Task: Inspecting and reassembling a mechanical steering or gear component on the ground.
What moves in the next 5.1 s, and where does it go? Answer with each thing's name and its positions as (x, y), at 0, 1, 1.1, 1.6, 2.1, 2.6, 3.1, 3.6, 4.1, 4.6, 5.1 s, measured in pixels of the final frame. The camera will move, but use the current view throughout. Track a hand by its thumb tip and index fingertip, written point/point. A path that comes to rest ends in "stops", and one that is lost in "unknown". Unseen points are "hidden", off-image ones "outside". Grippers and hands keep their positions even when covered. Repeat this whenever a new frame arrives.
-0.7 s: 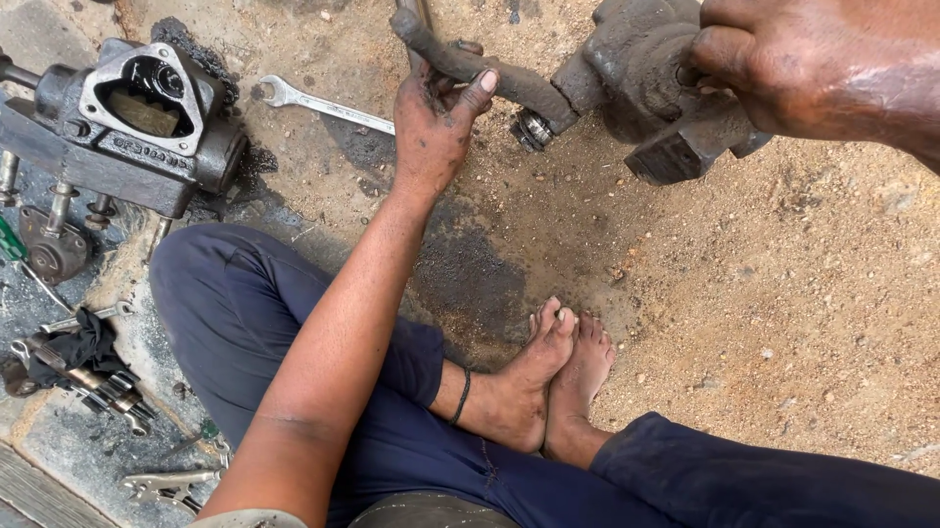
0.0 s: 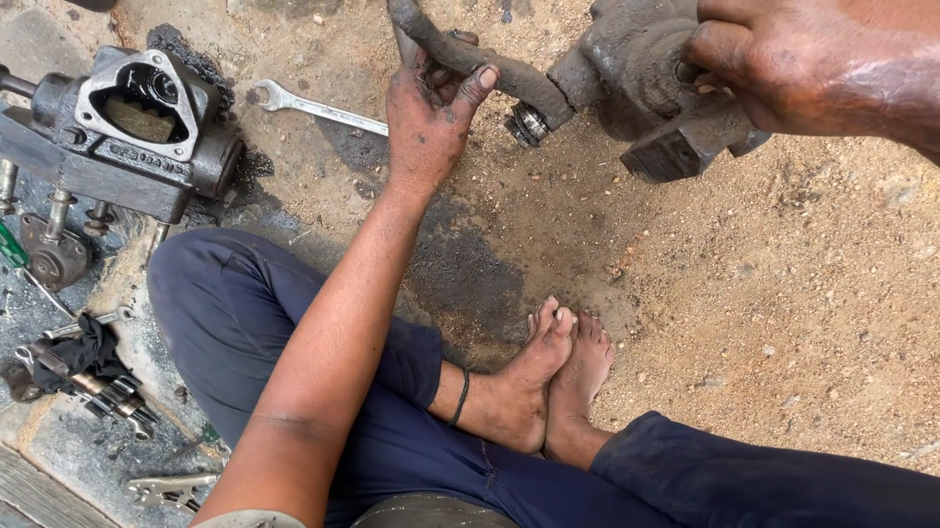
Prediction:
left hand: (493, 75)/(467, 42) (492, 69)/(469, 37) (494, 71)/(470, 38) (490, 71)/(470, 38) (490, 71)/(470, 39) (490, 77)/(469, 44) (482, 93)/(456, 44) (515, 157)/(492, 121) (522, 162)/(494, 121) (510, 133)/(518, 146) (493, 112)/(504, 145)
right hand: (722, 108)/(696, 55) (714, 94)/(690, 53) (708, 95)/(681, 53) (700, 90)/(673, 57) (703, 97)/(677, 56) (701, 95)/(689, 62) (700, 97)/(690, 53) (705, 98)/(697, 49) (707, 91)/(702, 41) (707, 100)/(710, 54) (717, 106)/(710, 71)

